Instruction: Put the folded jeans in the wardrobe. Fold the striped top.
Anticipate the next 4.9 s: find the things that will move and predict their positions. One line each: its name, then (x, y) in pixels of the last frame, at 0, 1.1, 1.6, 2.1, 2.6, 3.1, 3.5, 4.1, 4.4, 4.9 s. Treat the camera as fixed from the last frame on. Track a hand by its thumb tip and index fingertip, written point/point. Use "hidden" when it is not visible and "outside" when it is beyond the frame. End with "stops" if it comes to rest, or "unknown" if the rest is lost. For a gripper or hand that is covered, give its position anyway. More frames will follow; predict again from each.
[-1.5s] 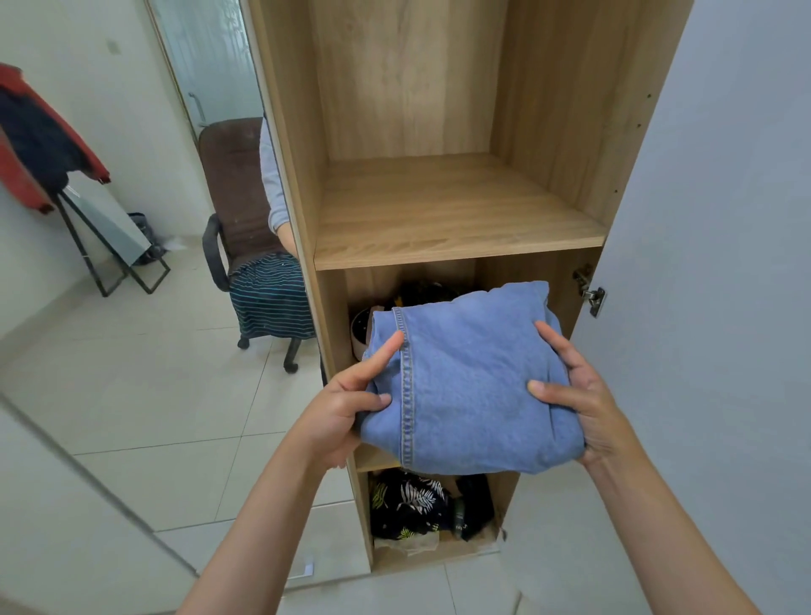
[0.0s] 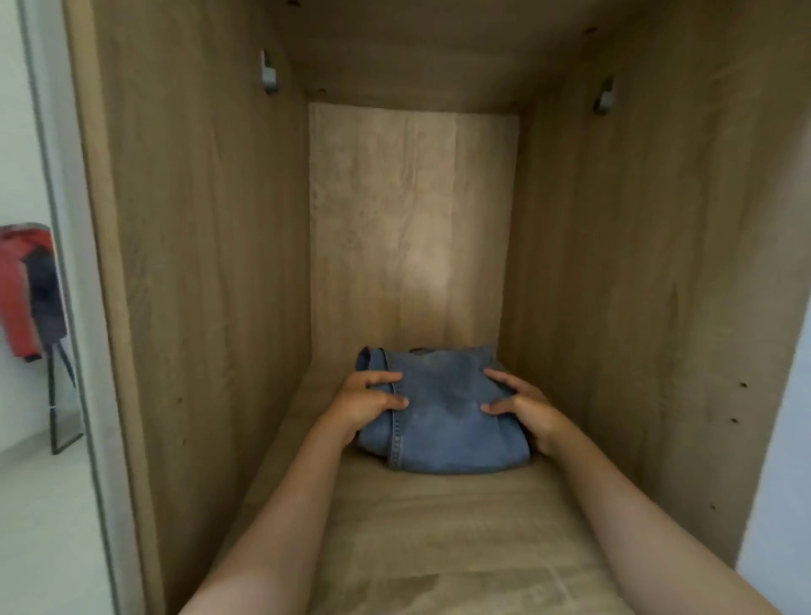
folded blue jeans: (441, 410) (428, 389) (426, 389) (421, 376) (436, 394) (436, 394) hidden hidden hidden hidden
left hand: (411, 402)/(406, 375) (412, 409)/(396, 373) (404, 426)/(400, 391) (400, 409)/(396, 378) (398, 498)/(375, 449) unknown
right hand: (475, 414)/(474, 371) (428, 416)/(457, 372) (443, 428)/(456, 387) (434, 415)/(450, 376) (441, 473)/(468, 420) unknown

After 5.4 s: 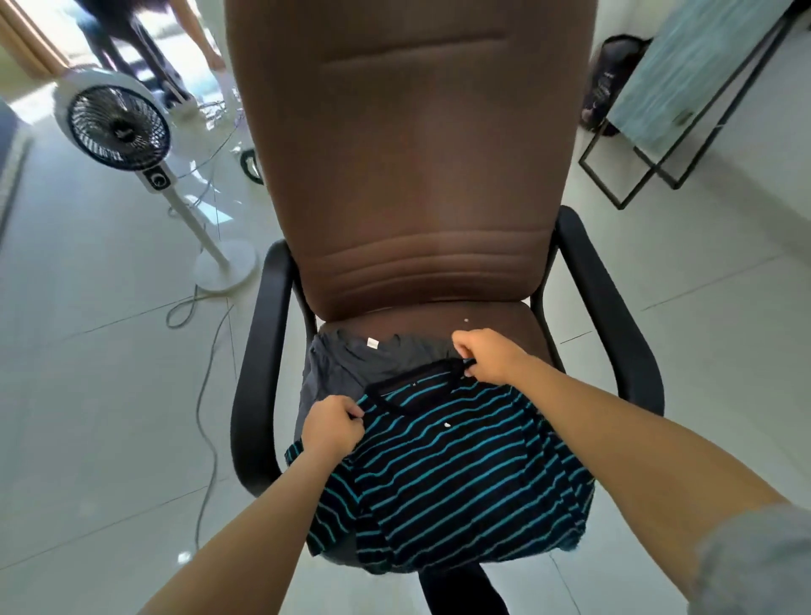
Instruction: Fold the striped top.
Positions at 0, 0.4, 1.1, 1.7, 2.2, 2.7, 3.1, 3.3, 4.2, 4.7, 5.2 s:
black and teal striped top: (450, 469) (456, 608) outside hidden hidden hidden hidden hidden hidden hidden hidden
left hand: (357, 418)/(365, 416) (327, 527)/(337, 520) unknown
right hand: (472, 374)/(469, 357) (564, 476)/(542, 496) unknown

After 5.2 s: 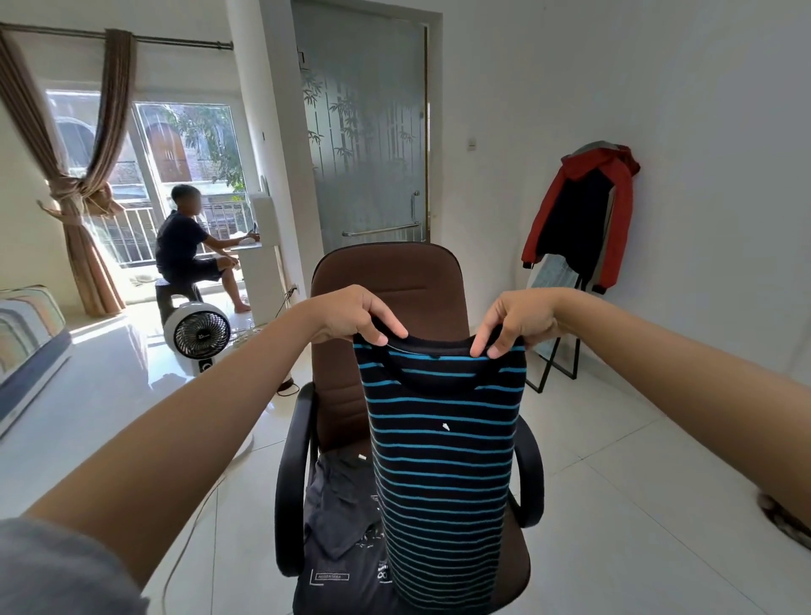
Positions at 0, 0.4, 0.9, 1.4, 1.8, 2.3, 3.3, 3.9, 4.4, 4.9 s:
black and teal striped top: (444, 472) (440, 464) (434, 449) (410, 400) (411, 340) (408, 323) (418, 520) stops
left hand: (381, 344)/(405, 336) (376, 331)/(397, 319) (373, 314)/(383, 303) (372, 286)/(380, 277) (377, 259)/(389, 253) (379, 283)/(394, 277) (383, 538)/(404, 531) (378, 476)/(390, 471) (385, 478)/(381, 472) (389, 500)/(379, 485)
right hand: (494, 356)/(475, 356) (487, 338)/(471, 330) (467, 310)/(452, 303) (441, 284)/(431, 276) (431, 264)/(423, 257) (432, 290)/(424, 282) (457, 539)/(445, 532) (431, 478)/(425, 475) (429, 479)/(426, 474) (433, 494)/(441, 475)

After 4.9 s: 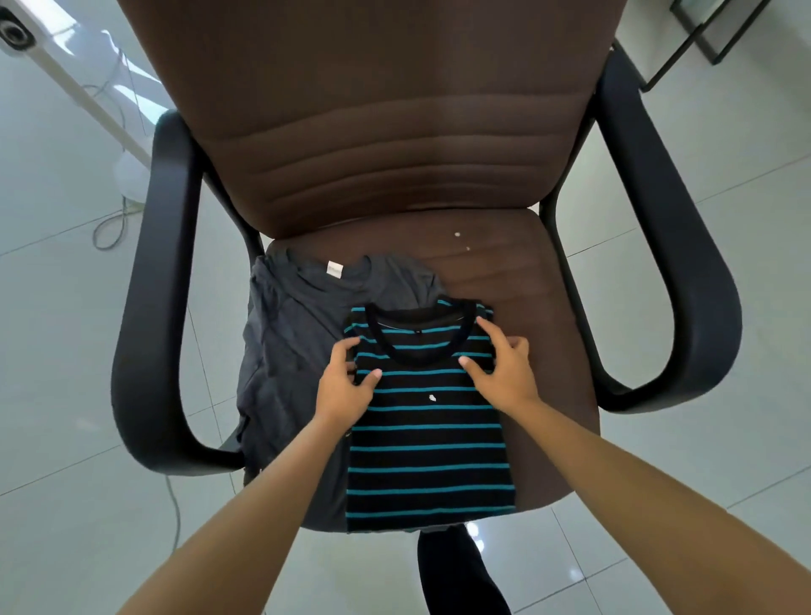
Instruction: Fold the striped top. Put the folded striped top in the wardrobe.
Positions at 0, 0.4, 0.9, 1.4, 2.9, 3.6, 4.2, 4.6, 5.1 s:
black and teal striped top: (427, 418) (427, 420) (430, 445) hidden hidden hidden hidden hidden hidden
left hand: (380, 371)/(361, 338) (371, 366)/(365, 347) (372, 392)/(385, 373) unknown
right hand: (460, 360)/(477, 320) (459, 356)/(452, 334) (500, 373)/(481, 343) unknown

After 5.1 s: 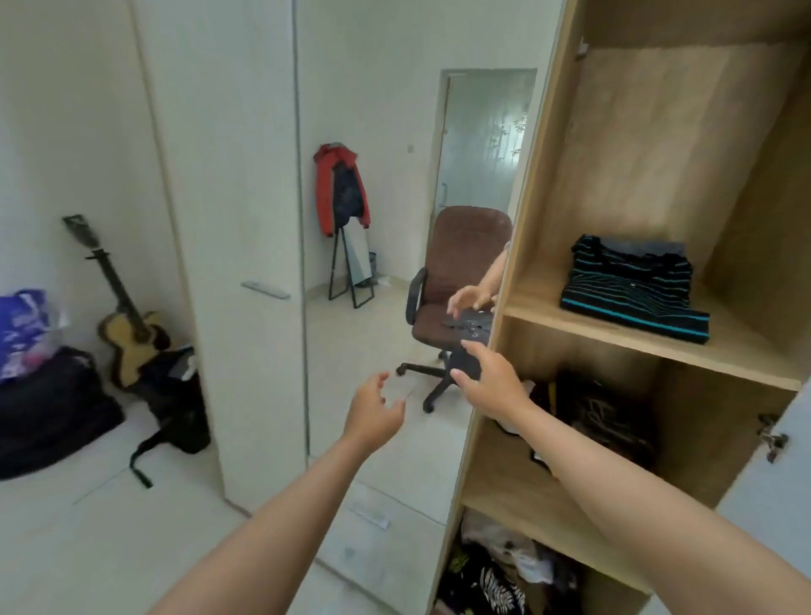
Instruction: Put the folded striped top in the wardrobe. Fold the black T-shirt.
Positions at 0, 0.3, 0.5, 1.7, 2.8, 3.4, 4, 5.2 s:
left hand: (404, 399)/(388, 374) outside outside unknown
right hand: (451, 369)/(461, 341) (217, 569)/(237, 510) outside unknown

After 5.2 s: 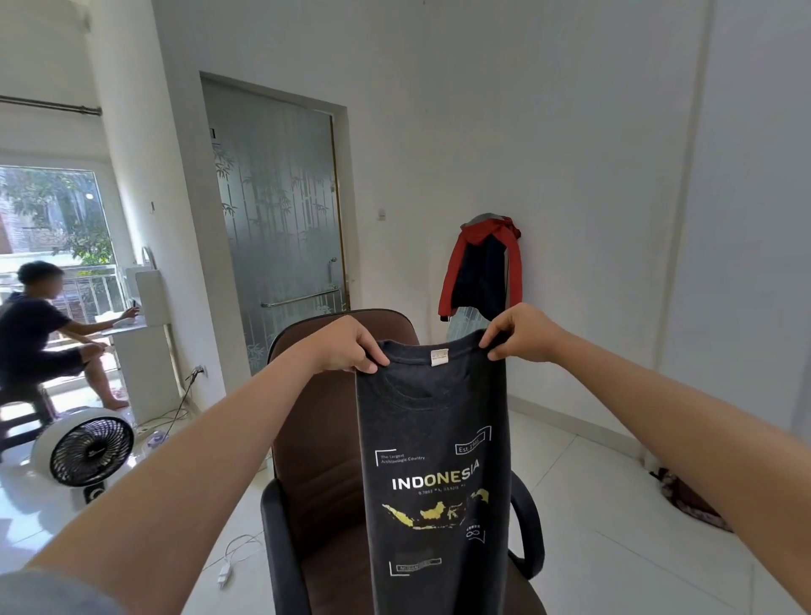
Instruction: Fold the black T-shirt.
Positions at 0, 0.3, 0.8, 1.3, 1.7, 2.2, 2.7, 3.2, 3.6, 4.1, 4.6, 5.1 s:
black Indonesia T-shirt: (435, 482) (441, 492) (430, 505) (419, 498) (414, 516) (410, 534) (409, 507) (389, 476) (376, 486) (387, 475) (400, 445) (403, 405)
left hand: (372, 368)/(387, 363) (370, 368)/(391, 365) (363, 386)/(376, 385) (350, 380)/(364, 377) (337, 390)/(356, 403) (334, 398)/(355, 408) (343, 376)/(345, 368) (328, 347)/(335, 338) (318, 354)/(328, 346) (319, 347)/(327, 341) (336, 333)/(343, 327) (350, 327)/(362, 318)
right hand: (490, 355)/(481, 349) (495, 364)/(484, 359) (491, 377)/(490, 369) (479, 369)/(478, 362) (481, 378)/(479, 371) (483, 384)/(481, 377) (468, 364)/(476, 352) (451, 341)/(450, 335) (445, 350)/(443, 346) (446, 328)/(447, 315) (452, 316)/(441, 310) (430, 317)/(422, 308)

